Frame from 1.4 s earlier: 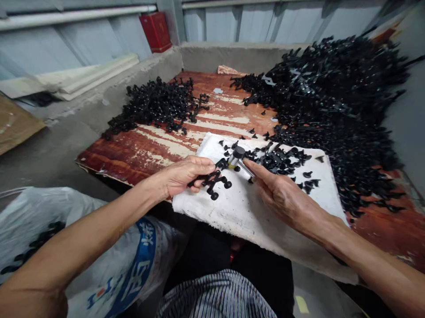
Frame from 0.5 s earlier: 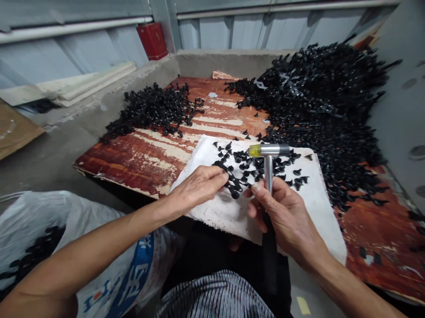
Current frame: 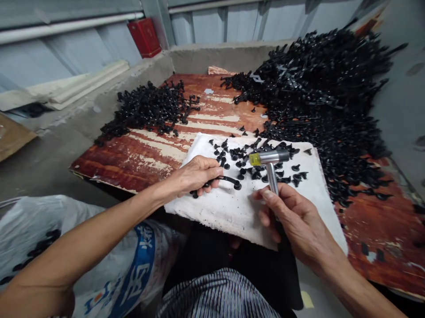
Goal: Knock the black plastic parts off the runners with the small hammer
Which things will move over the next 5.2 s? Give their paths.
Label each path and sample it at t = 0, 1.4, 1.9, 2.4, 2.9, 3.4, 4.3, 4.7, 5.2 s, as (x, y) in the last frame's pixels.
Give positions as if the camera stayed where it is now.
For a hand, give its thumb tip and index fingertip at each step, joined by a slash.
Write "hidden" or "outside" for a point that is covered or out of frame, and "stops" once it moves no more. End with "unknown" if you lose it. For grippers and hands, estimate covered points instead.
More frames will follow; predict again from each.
small hammer with yellow tip: (275, 193) (273, 192) (248, 169) (250, 163) (282, 180) (299, 188) (306, 188) (309, 189) (312, 190)
black plastic cross-shaped runner: (217, 178) (215, 178) (215, 177) (215, 177) (193, 146) (193, 133) stops
left hand: (222, 171)/(219, 180) (223, 171)/(217, 180) (225, 173)/(215, 182) (223, 172)/(214, 182) (204, 139)/(200, 145) (210, 159)/(213, 167) (212, 161)/(214, 163) (219, 170)/(221, 174) (249, 156)/(257, 151)
right hand: (258, 189)/(257, 201) (265, 191)/(260, 197) (255, 179)/(236, 154) (258, 179)/(240, 155) (270, 172)/(265, 155) (296, 183)/(297, 176) (302, 181)/(299, 173) (305, 183)/(303, 177) (310, 183)/(308, 177)

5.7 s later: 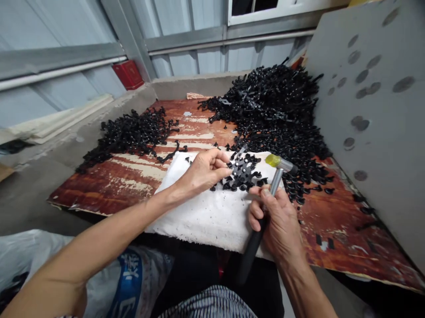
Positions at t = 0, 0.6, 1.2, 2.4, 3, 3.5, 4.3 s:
small hammer with yellow tip: (270, 200) (255, 211) (247, 209) (246, 207) (247, 207) (246, 206) (204, 191)
black plastic cross-shaped runner: (238, 166) (229, 213) (188, 196) (176, 188) stops
left hand: (232, 174)/(228, 166) (241, 226)/(233, 219) (196, 195)/(188, 192) (180, 188)/(176, 187) (180, 188)/(176, 188) (180, 188)/(176, 187) (179, 189)/(172, 183)
right hand: (261, 187)/(266, 192) (237, 208)/(246, 205) (236, 207)/(239, 208) (236, 205)/(238, 205) (236, 206)/(239, 205) (237, 204)/(237, 204) (207, 197)/(191, 174)

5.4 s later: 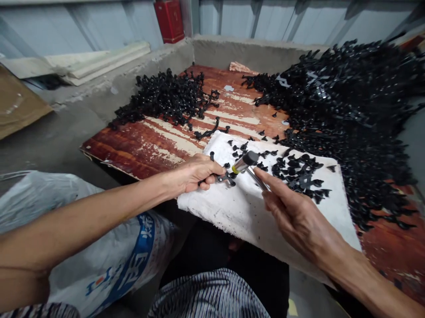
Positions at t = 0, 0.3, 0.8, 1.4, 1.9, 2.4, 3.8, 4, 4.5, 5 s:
small hammer with yellow tip: (265, 188) (275, 196) (280, 197) (280, 197) (278, 197) (263, 173) hidden (280, 182) (302, 211) (303, 210)
black plastic cross-shaped runner: (219, 174) (218, 154) (219, 155) (220, 156) (219, 156) (218, 155) (216, 155) (216, 159) (233, 183) (234, 182)
left hand: (223, 173)/(222, 173) (220, 155)/(212, 150) (218, 157)/(215, 151) (218, 157)/(214, 150) (219, 157)/(214, 149) (220, 154)/(209, 147) (220, 156)/(213, 152) (220, 153)/(220, 153) (240, 174)/(232, 180) (240, 174)/(231, 181)
right hand: (266, 195)/(251, 169) (274, 193)/(272, 173) (278, 193)/(277, 173) (279, 194)/(277, 174) (277, 195)/(276, 174) (261, 179)/(250, 150) unknown

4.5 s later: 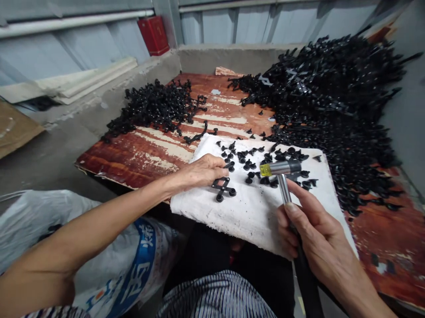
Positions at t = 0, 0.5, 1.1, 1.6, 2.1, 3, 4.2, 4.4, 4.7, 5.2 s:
small hammer with yellow tip: (288, 203) (289, 203) (288, 203) (271, 181) (252, 175) (268, 196) (279, 204) (283, 213) (296, 213) (298, 213)
black plastic cross-shaped runner: (222, 183) (224, 182) (223, 182) (221, 182) (220, 182) (241, 203) (230, 197) (229, 194) (236, 197) (238, 197)
left hand: (229, 174)/(221, 180) (229, 173)/(220, 181) (230, 174)/(220, 180) (226, 172)/(218, 179) (225, 174)/(219, 179) (243, 201)/(235, 209) (237, 188)/(231, 196) (236, 188)/(227, 197) (242, 193)/(233, 200) (245, 194)/(237, 200)
right hand: (286, 201)/(280, 180) (288, 199)/(282, 179) (287, 199)/(281, 178) (270, 187)/(257, 159) (261, 185)/(246, 159) (247, 195)/(254, 198) (276, 212)/(267, 207) (279, 216)/(271, 211) (288, 209)/(287, 215) (290, 211)/(284, 211)

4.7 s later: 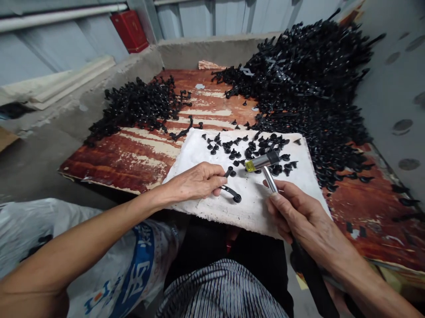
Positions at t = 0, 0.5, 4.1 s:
small hammer with yellow tip: (275, 193) (277, 193) (316, 187)
left hand: (226, 181)/(218, 189) (229, 182)/(222, 189) (179, 89)/(180, 84)
right hand: (267, 190)/(269, 196) (268, 192)/(266, 193) (320, 179)/(316, 173)

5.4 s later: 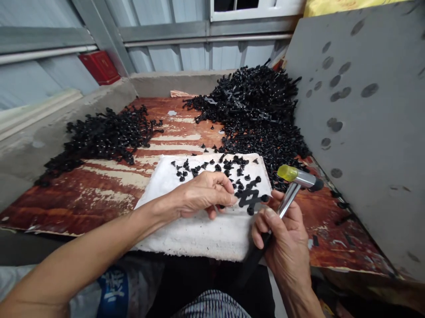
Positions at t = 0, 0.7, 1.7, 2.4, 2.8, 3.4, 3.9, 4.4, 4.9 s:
small hammer with yellow tip: (280, 215) (262, 232) (258, 223) stops
black plastic cross-shaped runner: (244, 196) (227, 212) (194, 195) (187, 193) (189, 186) (193, 186) (187, 177) (187, 179) (184, 188)
left hand: (243, 202)/(232, 193) (237, 225)/(227, 228) (198, 187)/(194, 199) (193, 185)/(189, 195) (194, 176)/(193, 185) (196, 178)/(192, 186) (189, 170)/(187, 180) (189, 172)/(188, 182) (187, 181)/(187, 190)
right hand: (266, 207)/(274, 196) (242, 221)/(246, 225) (247, 215)/(245, 216) stops

